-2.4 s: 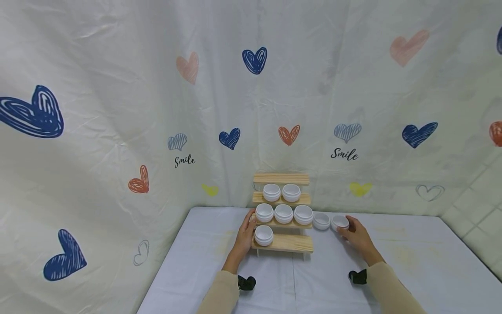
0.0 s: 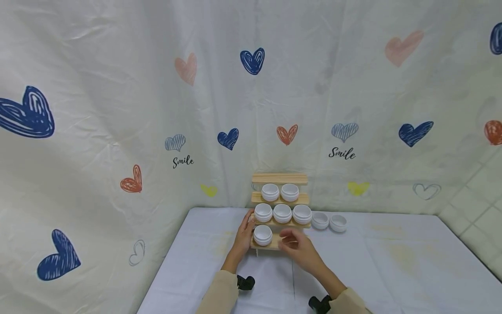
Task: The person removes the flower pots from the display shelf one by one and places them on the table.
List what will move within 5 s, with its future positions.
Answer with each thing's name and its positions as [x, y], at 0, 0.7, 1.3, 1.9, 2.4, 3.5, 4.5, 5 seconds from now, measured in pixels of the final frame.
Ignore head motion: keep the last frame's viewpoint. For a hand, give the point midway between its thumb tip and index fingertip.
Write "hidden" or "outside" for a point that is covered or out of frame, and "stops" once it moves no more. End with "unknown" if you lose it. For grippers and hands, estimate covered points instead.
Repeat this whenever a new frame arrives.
small white flower pot: [263, 235] [263, 235] [263, 235] [263, 235] [265, 236] [273, 237] [278, 239] [282, 241]
right hand: [286, 240] [277, 237] [271, 235] [270, 236] [272, 236] [279, 236] [284, 239] [288, 241]

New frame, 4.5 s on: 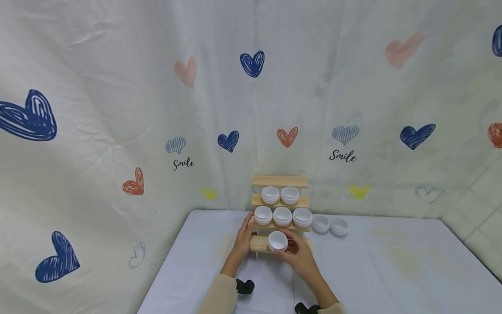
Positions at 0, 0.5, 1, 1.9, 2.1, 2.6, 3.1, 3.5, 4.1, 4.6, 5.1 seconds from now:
small white flower pot: [278, 242] [282, 244] [284, 247] [305, 245] [309, 245] [320, 238] [327, 239] [328, 243] [326, 244] [324, 242] [322, 239]
right hand: [283, 242] [288, 244] [290, 247] [311, 244] [316, 243] [327, 237] [333, 238] [335, 242] [333, 245] [332, 241] [331, 240]

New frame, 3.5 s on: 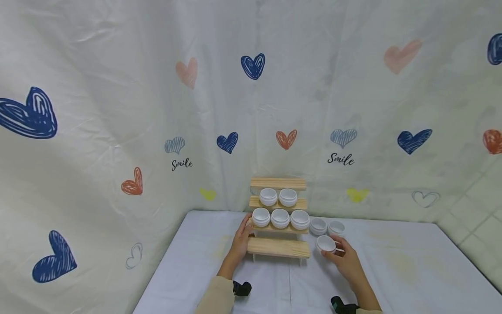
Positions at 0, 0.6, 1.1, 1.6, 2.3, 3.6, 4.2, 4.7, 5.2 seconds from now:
right hand: [333, 244] [330, 247] [329, 243] [328, 242] [329, 241] [329, 240] [329, 241] [332, 241] [331, 229]

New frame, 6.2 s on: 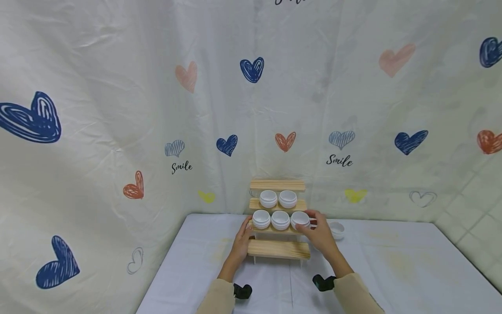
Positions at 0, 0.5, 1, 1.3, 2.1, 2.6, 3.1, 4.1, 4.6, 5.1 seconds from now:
small white flower pot: [300, 221] [300, 221] [300, 221] [301, 221] [301, 222] [302, 223] [303, 228] [308, 231] [314, 234] [321, 239]
right hand: [308, 219] [307, 219] [307, 220] [308, 220] [308, 221] [309, 223] [311, 227] [316, 230] [320, 235] [329, 239]

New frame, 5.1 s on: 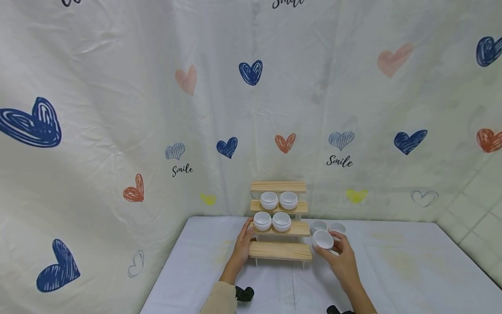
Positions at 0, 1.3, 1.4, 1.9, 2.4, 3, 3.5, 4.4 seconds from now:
small white flower pot: [322, 241] [339, 235] [339, 236] [342, 239] [345, 242] stops
right hand: [330, 240] [347, 236] [347, 236] [351, 239] [354, 241] [354, 245] stops

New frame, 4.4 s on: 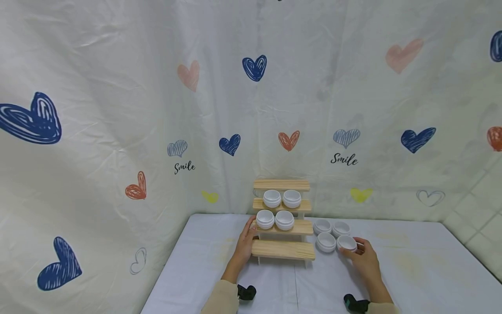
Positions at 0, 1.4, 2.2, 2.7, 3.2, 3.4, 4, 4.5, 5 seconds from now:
right hand: [355, 245] [355, 244] [362, 243] [361, 237] [314, 225] [307, 223] [294, 219] stops

